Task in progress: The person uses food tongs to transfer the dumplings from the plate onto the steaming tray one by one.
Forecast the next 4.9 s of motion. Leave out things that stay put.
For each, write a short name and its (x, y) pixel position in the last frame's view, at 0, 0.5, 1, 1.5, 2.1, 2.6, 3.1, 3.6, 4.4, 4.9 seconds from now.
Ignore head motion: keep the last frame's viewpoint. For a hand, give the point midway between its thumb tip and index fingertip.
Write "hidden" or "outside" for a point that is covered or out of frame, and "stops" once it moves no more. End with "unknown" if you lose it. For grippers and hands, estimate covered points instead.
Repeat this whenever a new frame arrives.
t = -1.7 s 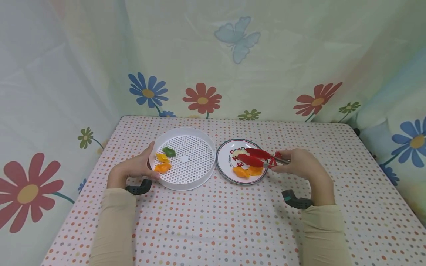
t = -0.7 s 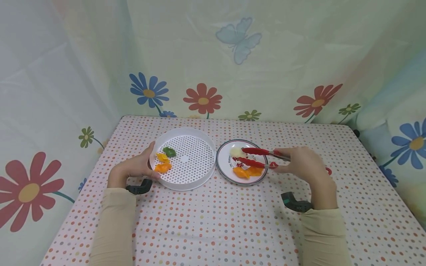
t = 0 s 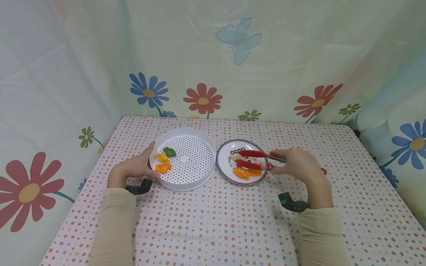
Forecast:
red and steel food tongs: (273, 160) (271, 161) (271, 161) (265, 152) (224, 151) (204, 152) (200, 152) (200, 152) (233, 154) (281, 175)
pale white dumpling: (236, 157) (236, 158) (236, 155) (232, 139) (195, 140) (180, 143) (177, 145) stops
right hand: (280, 163) (279, 164) (280, 162) (275, 154) (234, 155) (213, 156) (207, 156) (208, 155) (243, 156) (290, 177)

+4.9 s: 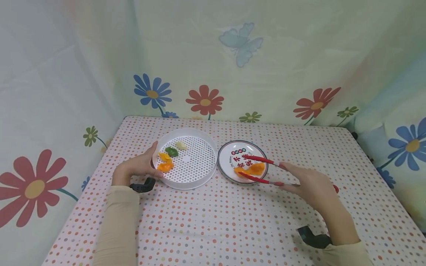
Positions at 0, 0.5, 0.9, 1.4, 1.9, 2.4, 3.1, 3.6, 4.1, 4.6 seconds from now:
red and steel food tongs: (281, 174) (280, 178) (277, 180) (273, 177) (275, 175) (275, 178) (272, 177) (271, 178) (263, 167) (230, 153)
orange dumpling: (240, 171) (240, 171) (238, 170) (234, 168) (238, 167) (236, 170) (236, 170) (236, 169) (229, 154) (201, 143)
right hand: (289, 176) (289, 179) (285, 183) (281, 180) (283, 178) (282, 180) (280, 180) (280, 179) (273, 169) (239, 156)

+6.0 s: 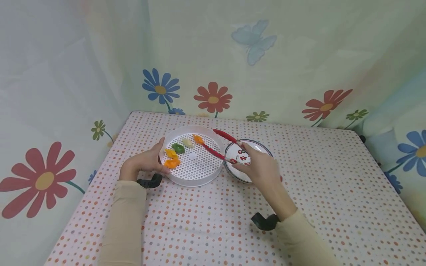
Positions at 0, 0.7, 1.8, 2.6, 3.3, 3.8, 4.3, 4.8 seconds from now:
red and steel food tongs: (238, 152) (306, 175) (294, 167) (294, 166) (291, 167) (265, 155) (224, 157) (218, 159)
orange dumpling: (264, 169) (264, 169) (257, 163) (256, 161) (254, 157) (228, 143) (194, 156) (187, 159)
right hand: (249, 156) (314, 178) (302, 171) (302, 168) (301, 168) (275, 157) (233, 159) (226, 160)

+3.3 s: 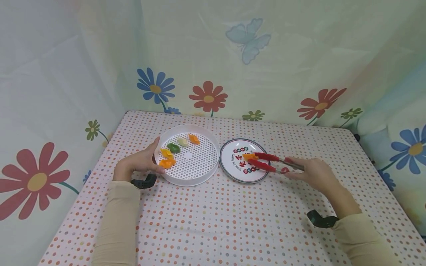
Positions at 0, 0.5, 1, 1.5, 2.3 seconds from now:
red and steel food tongs: (286, 166) (260, 154) (219, 157) (213, 158) (264, 164)
orange dumpling: (250, 157) (223, 142) (189, 156) (183, 159) (183, 160)
right hand: (296, 167) (270, 156) (228, 159) (221, 160) (275, 163)

